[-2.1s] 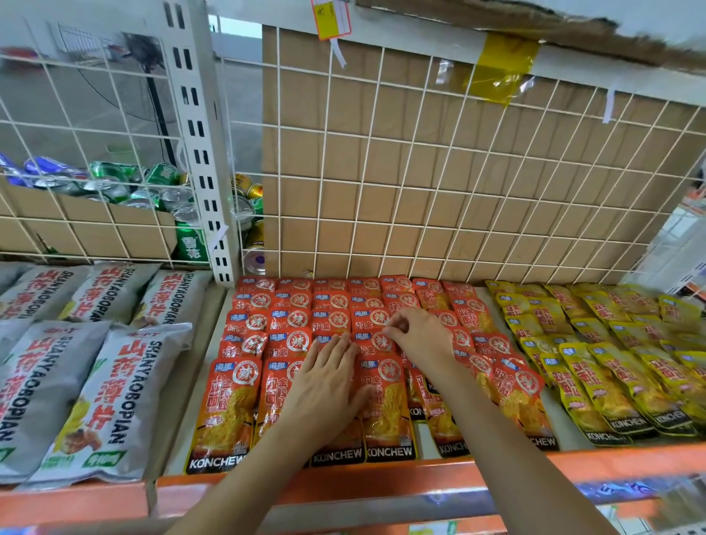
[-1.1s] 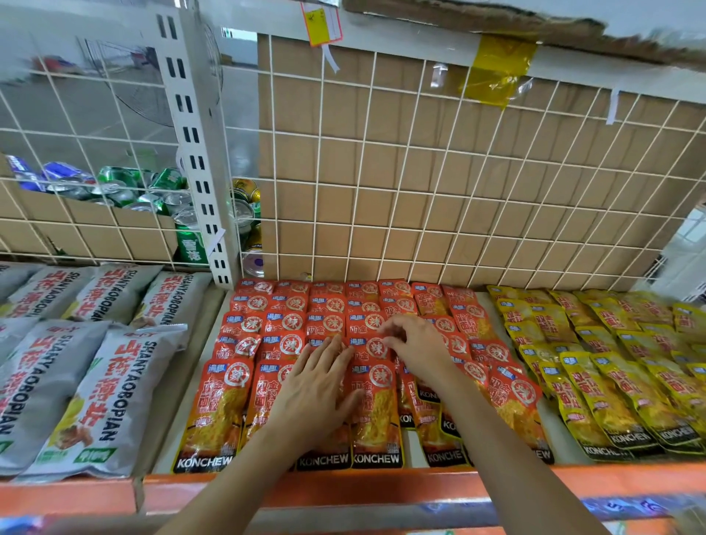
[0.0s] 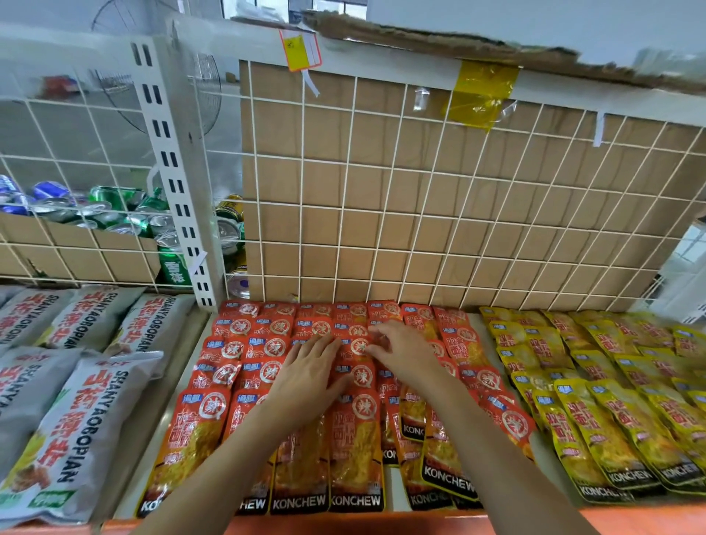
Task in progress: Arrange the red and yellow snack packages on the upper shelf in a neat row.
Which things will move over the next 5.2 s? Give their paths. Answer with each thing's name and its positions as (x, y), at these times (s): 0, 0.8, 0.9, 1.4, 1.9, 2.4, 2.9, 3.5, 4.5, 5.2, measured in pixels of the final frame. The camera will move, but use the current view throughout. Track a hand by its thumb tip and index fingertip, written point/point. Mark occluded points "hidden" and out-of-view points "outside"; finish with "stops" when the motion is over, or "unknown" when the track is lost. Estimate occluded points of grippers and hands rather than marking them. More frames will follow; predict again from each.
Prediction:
left hand: (354, 369)/(342, 328) (356, 375)/(342, 327) (356, 374)/(342, 328) (358, 354)/(351, 320) (368, 320)/(370, 311) (364, 309)/(373, 304) (368, 312)/(379, 302) (366, 309)/(376, 302) (360, 311)/(376, 300) (390, 328)/(398, 321)
right hand: (361, 342)/(365, 324) (359, 348)/(360, 329) (361, 344)/(362, 325) (416, 329)/(415, 314) (401, 335)/(401, 315) (395, 333)/(395, 313) (395, 332)/(396, 311) (396, 318)/(394, 311) (397, 316)/(395, 308) (419, 339)/(418, 328)

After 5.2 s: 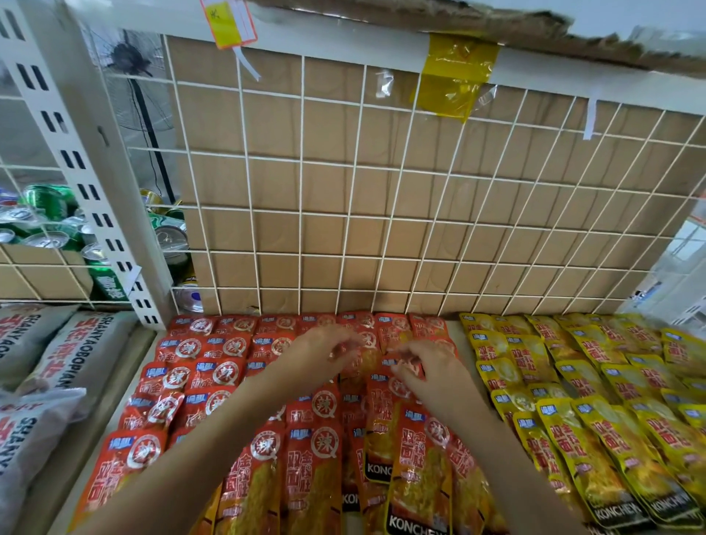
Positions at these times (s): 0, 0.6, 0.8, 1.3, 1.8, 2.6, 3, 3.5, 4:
red Konchew snack packet: (420, 469) (423, 480) (421, 477) (432, 456) (459, 451) (471, 447) stops
red Konchew snack packet: (382, 425) (386, 435) (387, 433) (420, 432) hidden hidden hidden hidden hidden
left hand: (357, 347)/(368, 337) (379, 381)/(389, 359) (378, 382)/(389, 362) (392, 390)/(402, 371) (352, 362)/(360, 343) (311, 338)/(317, 326) (317, 338)/(318, 334) (316, 334)/(317, 331) (335, 357)/(334, 352)
right hand: (389, 359)/(390, 344) (398, 440)/(417, 383) (399, 439)/(419, 381) (409, 424)/(452, 366) (435, 419)/(454, 368) (372, 402)/(369, 375) (358, 390)/(357, 368) (359, 378)/(358, 379) (360, 377)/(359, 379)

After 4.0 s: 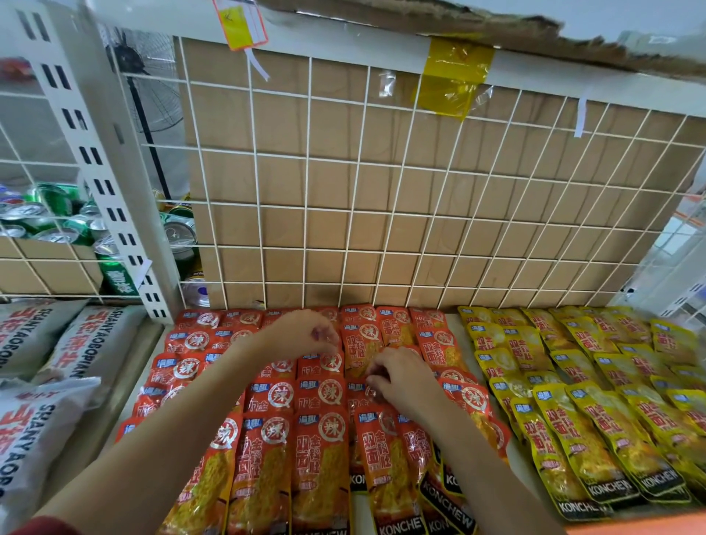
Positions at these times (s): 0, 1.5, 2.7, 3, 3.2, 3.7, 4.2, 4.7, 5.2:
red Konchew snack packet: (472, 422) (472, 422) (472, 422) (472, 422) (472, 422) (472, 422) (474, 441) (478, 436) (394, 464)
red Konchew snack packet: (388, 469) (388, 469) (375, 437) (374, 434) (374, 437) (374, 437) (374, 437) (374, 437) hidden
left hand: (340, 348)/(339, 343) (363, 368)/(364, 365) (358, 343)/(361, 344) (357, 340)/(363, 339) (356, 342)/(362, 342) (401, 365)/(408, 362) (473, 426)/(453, 369) (444, 379)/(451, 370) (367, 405)/(378, 392)
right hand: (364, 366)/(363, 368) (376, 355)/(374, 353) (361, 372)/(370, 376) (362, 368)/(368, 369) (364, 367)/(369, 368) (453, 372)/(454, 367) (498, 411)/(498, 398) (485, 403)/(482, 383) (443, 408)/(438, 379)

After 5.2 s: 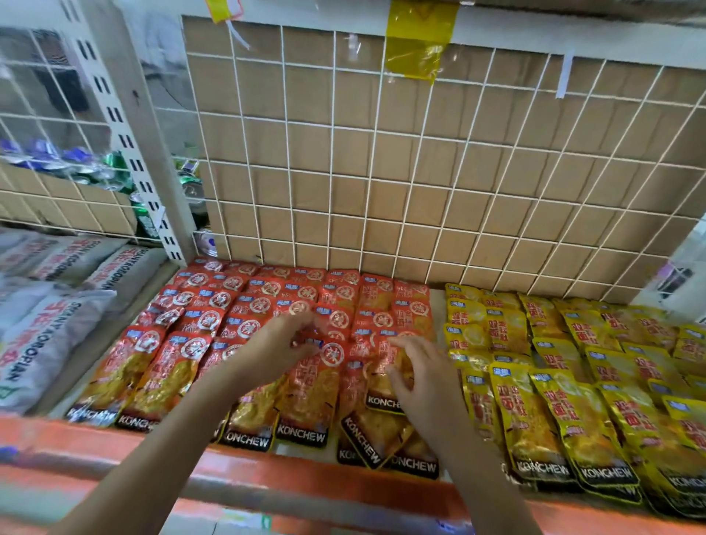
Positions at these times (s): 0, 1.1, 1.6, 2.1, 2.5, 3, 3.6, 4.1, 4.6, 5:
red Konchew snack packet: (311, 390) (302, 405) (308, 410) stops
red Konchew snack packet: (388, 370) (376, 373) (391, 376) (391, 376) (391, 376) (391, 376) (391, 376) (391, 376) (390, 380) (402, 391)
left hand: (318, 349)/(327, 337) (323, 388)/(318, 342) (316, 397)/(319, 367) (317, 411)/(325, 368) (312, 389)/(329, 350) (335, 353)/(339, 311) (337, 345)/(342, 312) (375, 324)/(378, 308) (387, 349)/(394, 331) (408, 397)/(415, 340)
right hand: (386, 363)/(388, 337) (344, 354)/(359, 328) (336, 325)/(340, 329) (339, 322)/(343, 326) (360, 314)/(359, 310) (342, 306)/(350, 309) (359, 291)/(360, 291) (385, 327)/(394, 304) (390, 353)/(399, 322) (399, 372)/(422, 326)

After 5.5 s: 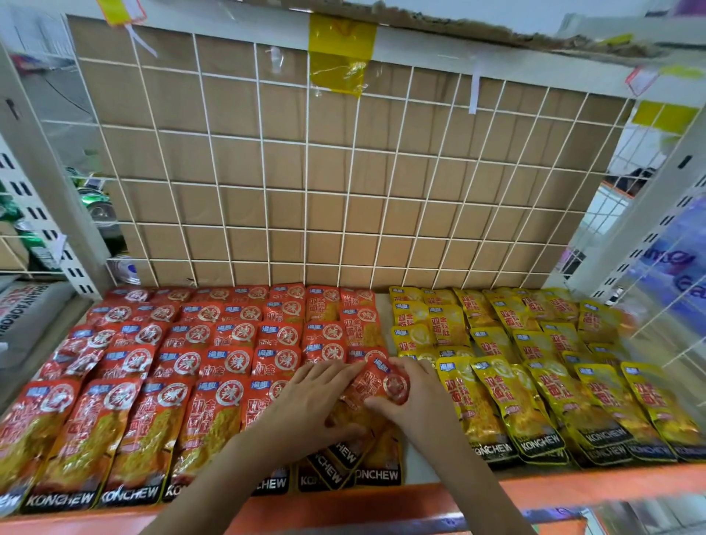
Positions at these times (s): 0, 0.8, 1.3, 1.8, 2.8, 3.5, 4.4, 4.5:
red Konchew snack packet: (366, 408) (389, 388) (391, 396) stops
red Konchew snack packet: (340, 452) (373, 422) stops
red Konchew snack packet: (324, 355) (324, 355) (322, 333) (319, 312) stops
red Konchew snack packet: hidden (328, 356) (328, 356) (328, 356) (325, 356) (325, 338) stops
left hand: (367, 429)/(368, 350) (353, 398)/(344, 338) (337, 383)/(326, 331) (339, 380)/(329, 331) (315, 365)/(311, 329) (313, 376)/(310, 370) (333, 391)/(333, 360) (335, 398)/(334, 363)
right hand: (361, 393)/(387, 350) (392, 351)/(384, 329) (334, 320)/(337, 311) (327, 314)/(334, 311) (328, 346)/(338, 337) (331, 313)/(338, 313) (352, 347)/(355, 338) (359, 353)/(361, 338)

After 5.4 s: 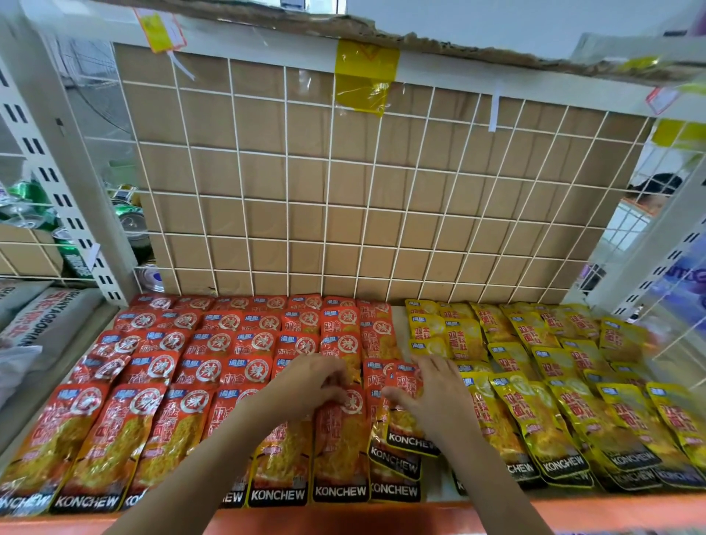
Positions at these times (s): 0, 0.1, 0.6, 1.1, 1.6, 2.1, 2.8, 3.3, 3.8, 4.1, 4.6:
red Konchew snack packet: (413, 406) (412, 406) (411, 408) (413, 410) (344, 422) (338, 438) (340, 444) stops
red Konchew snack packet: (395, 436) (395, 436) (395, 436) (395, 436) (395, 436) (395, 436) (396, 420) (401, 426) (422, 419) (427, 417) (453, 420)
red Konchew snack packet: (342, 443) (341, 437) (339, 404) (340, 405) hidden hidden hidden hidden hidden hidden hidden
left hand: (350, 391)/(350, 381) (350, 381)/(353, 376) (344, 346)/(351, 348) (329, 359)/(334, 354) (314, 364)/(324, 357) (311, 387)/(324, 357) (343, 391)/(352, 362) (358, 376)/(366, 353) (387, 370)/(383, 346) stops
right hand: (380, 386)/(407, 345) (380, 385)/(406, 344) (381, 372)/(407, 342) (411, 358)/(410, 347) (349, 360)/(341, 359) (331, 378)/(326, 369) (401, 388)/(422, 366) (404, 378)/(417, 377) (422, 369)/(428, 369) (425, 364)/(431, 366) (442, 360)/(446, 356)

